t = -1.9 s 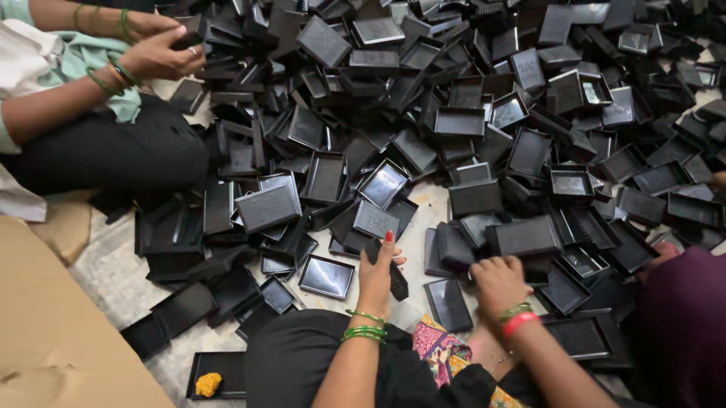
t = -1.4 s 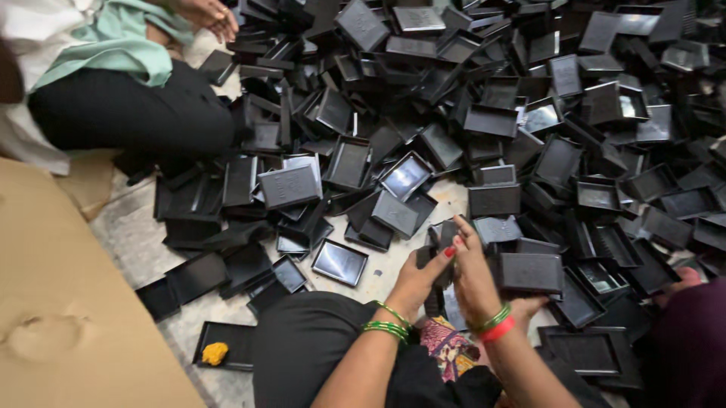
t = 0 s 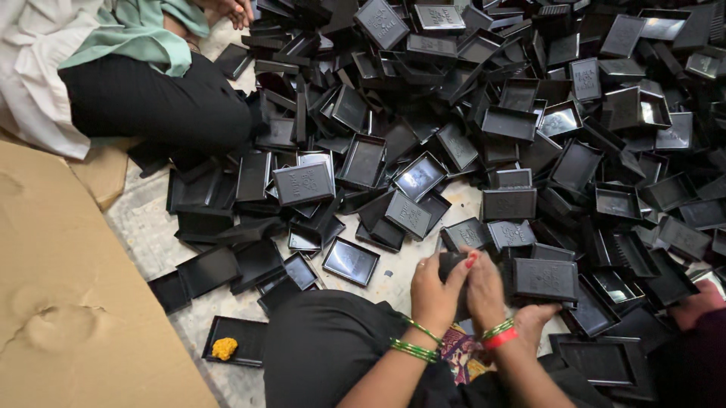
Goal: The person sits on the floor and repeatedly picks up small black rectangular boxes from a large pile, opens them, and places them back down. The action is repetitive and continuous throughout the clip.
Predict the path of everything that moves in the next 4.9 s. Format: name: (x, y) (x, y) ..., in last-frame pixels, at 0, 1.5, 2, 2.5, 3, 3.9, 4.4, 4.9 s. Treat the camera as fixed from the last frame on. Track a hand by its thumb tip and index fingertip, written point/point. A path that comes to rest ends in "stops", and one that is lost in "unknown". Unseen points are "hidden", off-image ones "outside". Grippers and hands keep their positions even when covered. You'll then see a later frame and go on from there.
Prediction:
black plastic box half: (451, 272) (393, 319) stops
black plastic box lid: hidden (360, 204) (420, 246) (436, 253) (418, 264) (434, 317) stops
black ribbed box half: hidden (491, 241) (444, 254) (457, 257) (437, 266) hidden hidden hidden
black plastic box lid: hidden hidden hidden hidden hidden hidden (370, 243) (385, 235)
black plastic box half: hidden hidden hidden hidden hidden (438, 256) (454, 236) (415, 252)
left hand: (461, 260)/(445, 265) (356, 210)/(351, 200) (431, 253)/(410, 241) (449, 262)/(448, 246) (411, 233)/(407, 244) (363, 227)/(353, 223) (363, 234)/(352, 232) (417, 227)/(402, 222)
right hand: (474, 247)/(458, 241) (480, 241)/(490, 221) (439, 253)/(447, 213) (459, 253)/(458, 215) (447, 257)/(430, 243) (419, 259)/(451, 234) (429, 239)/(455, 200) (417, 282)/(421, 228)

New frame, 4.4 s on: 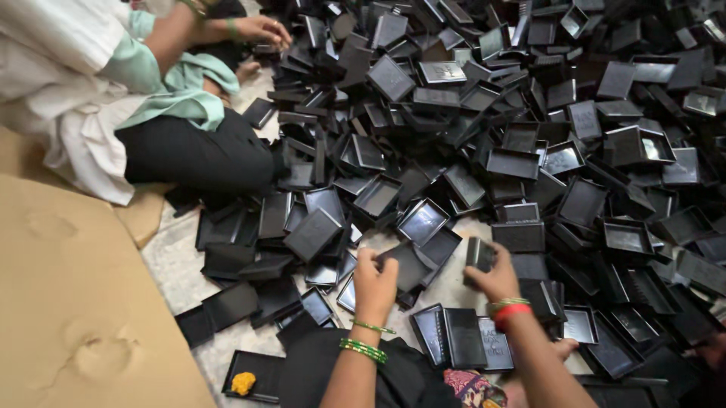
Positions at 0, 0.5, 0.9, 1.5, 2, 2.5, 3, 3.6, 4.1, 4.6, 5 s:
black plastic box half: (429, 334) (429, 334) (429, 334) (429, 334) (425, 315) hidden hidden hidden hidden hidden hidden
closed black plastic box: (495, 343) (495, 343) (495, 343) (495, 343) (488, 324) (481, 329) (482, 340) (479, 335) (483, 328) hidden hidden
black plastic box lid: (404, 266) (419, 256) (438, 266) (438, 277) (462, 322) (435, 327) (441, 336) stops
black plastic box half: (479, 262) (443, 277) (457, 272) hidden hidden hidden hidden hidden hidden hidden hidden
black plastic box lid: hidden hidden hidden hidden hidden hidden hidden (367, 205) (360, 191) (444, 249) (448, 286)
black ribbed box half: hidden hidden hidden hidden hidden hidden hidden hidden hidden (466, 279) (461, 295)
left hand: (391, 259)/(380, 257) (446, 252)/(430, 248) (450, 254)/(447, 247) (440, 250)/(428, 265) (466, 319)/(434, 313) (435, 315)/(397, 300) (365, 216)/(357, 199) (388, 222)/(390, 202) (370, 193)/(364, 167) (439, 251)/(433, 247) (435, 257)/(452, 261)
right hand: (454, 264)/(479, 228) (446, 306)/(448, 253) (454, 285)/(461, 237) (461, 284)/(456, 268) (458, 317)/(462, 303) (429, 307)/(437, 286) (474, 358)/(488, 310) (478, 341)/(477, 298) (473, 322)/(468, 283) (460, 297)/(478, 249) (459, 300)/(465, 258)

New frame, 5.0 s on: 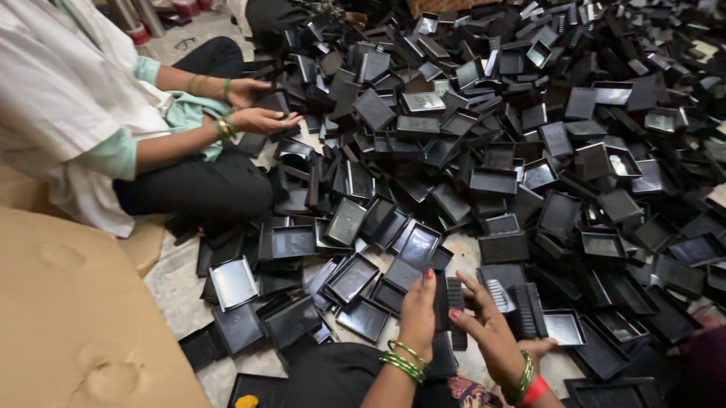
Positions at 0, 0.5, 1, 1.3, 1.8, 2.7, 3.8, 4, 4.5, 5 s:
black plastic box lid: (439, 300) (433, 295) (445, 300) (446, 331) (441, 358) (441, 358) (441, 358) (441, 358) (441, 358) hidden
black plastic box lid: hidden hidden hidden hidden hidden (415, 273) (441, 285) (441, 283) (455, 306) (446, 352)
left hand: (429, 275)/(446, 279) (446, 283)/(442, 272) (434, 283)/(439, 285) (447, 301)/(424, 319) (371, 294)/(331, 263) (412, 261)/(421, 259) (449, 273)/(438, 265) (448, 275)/(438, 265) (457, 283)/(438, 293) (351, 271)/(345, 266)
right hand: (454, 316)/(458, 275) (458, 307)/(462, 268) (474, 303)/(451, 292) (461, 340)/(459, 334) (447, 300)/(450, 290) (458, 279)/(482, 247) (463, 278)/(454, 255) (462, 279)/(455, 255) (481, 298)/(469, 295) (464, 307)/(480, 310)

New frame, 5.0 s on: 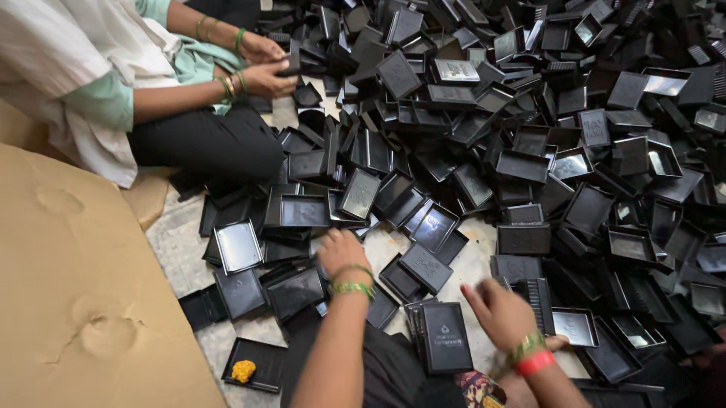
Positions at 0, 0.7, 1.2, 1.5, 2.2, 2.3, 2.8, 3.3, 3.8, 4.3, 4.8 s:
black plastic box lid: (326, 247) (356, 229) (416, 257) (417, 255) (446, 308) (449, 331) (446, 341) (446, 341) (446, 341) (446, 341) hidden
black plastic box lid: hidden hidden (343, 261) (343, 261) (343, 261) (343, 261) (331, 258) (387, 227) (420, 251) (417, 244) (415, 252)
black plastic box half: hidden hidden (461, 232) (461, 232) (461, 232) (461, 232) (459, 236) (454, 235) (445, 229) (421, 238) (420, 247)
left hand: (352, 244)/(346, 239) (381, 244)/(338, 230) (408, 230)/(409, 232) (414, 231)/(423, 225) (451, 280)/(421, 287) (455, 296)/(421, 302) (350, 251)/(331, 242) (411, 234)/(375, 230) (418, 245)/(427, 228) (381, 224)/(422, 218) (373, 233)/(419, 221)
right hand: (463, 293)/(479, 298) (446, 250)/(444, 232) (431, 264)/(440, 227) (429, 265)/(443, 225) (460, 318)/(454, 306) (458, 332)/(456, 324) (448, 238)/(476, 232) (466, 241)/(478, 219) (455, 238)/(448, 230) (420, 265)/(429, 225) (425, 266)/(429, 232)

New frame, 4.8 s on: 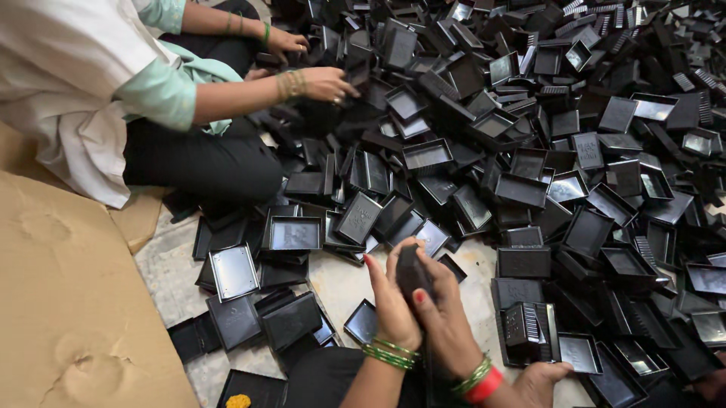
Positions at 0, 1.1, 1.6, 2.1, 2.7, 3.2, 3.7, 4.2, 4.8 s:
black plastic box lid: (413, 278) (439, 328) (299, 268) hidden hidden hidden hidden hidden hidden
black ribbed plastic box: (525, 326) (525, 326) (525, 326) (525, 326) (509, 312) (496, 327) (488, 327) (484, 338) (429, 362)
left hand: (368, 255)/(415, 243) (422, 289)/(436, 293) (256, 278)/(269, 256) unknown
right hand: (421, 290)/(425, 254) (439, 293)/(408, 305) (372, 351)/(311, 230) outside/(124, 330) (495, 334)/(490, 282) (520, 321)/(505, 295) (503, 309)/(496, 287) (506, 312)/(477, 298) (449, 328)/(470, 320)

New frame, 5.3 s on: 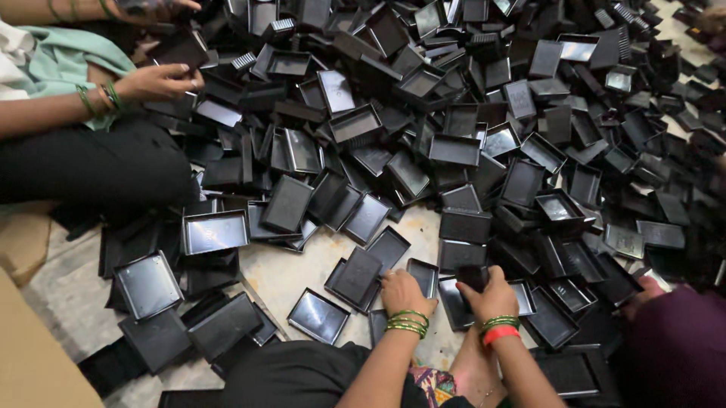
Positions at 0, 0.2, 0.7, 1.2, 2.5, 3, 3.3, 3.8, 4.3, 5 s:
black ribbed box half: (421, 278) (429, 277) (412, 290) (406, 281) (394, 327) (403, 334) (390, 335) stops
black plastic box half: (471, 279) (464, 278) (425, 279) (417, 276) hidden hidden hidden hidden hidden hidden
black plastic box lid: hidden hidden hidden hidden hidden hidden (500, 213) (457, 273) (401, 268) (418, 284)
black plastic box half: hidden hidden hidden hidden hidden hidden (506, 217) (468, 268) (446, 281) (427, 286)
left hand: (436, 295)/(402, 270) (433, 280)/(412, 267) (421, 275)/(389, 247) (413, 271)/(395, 251) (393, 295)/(378, 298) (388, 304)/(359, 300) (408, 298)/(381, 290) (463, 303)/(428, 246) (412, 258)/(404, 254) (416, 266)/(425, 267)
right hand: (455, 282)/(487, 271) (454, 268)/(475, 259) (433, 263)/(419, 242) (421, 277)/(416, 251) (403, 287)/(405, 294) (414, 270)/(428, 252) (488, 231)/(492, 185) (474, 264)/(474, 240) (453, 265)/(440, 245) (431, 265)/(426, 246)

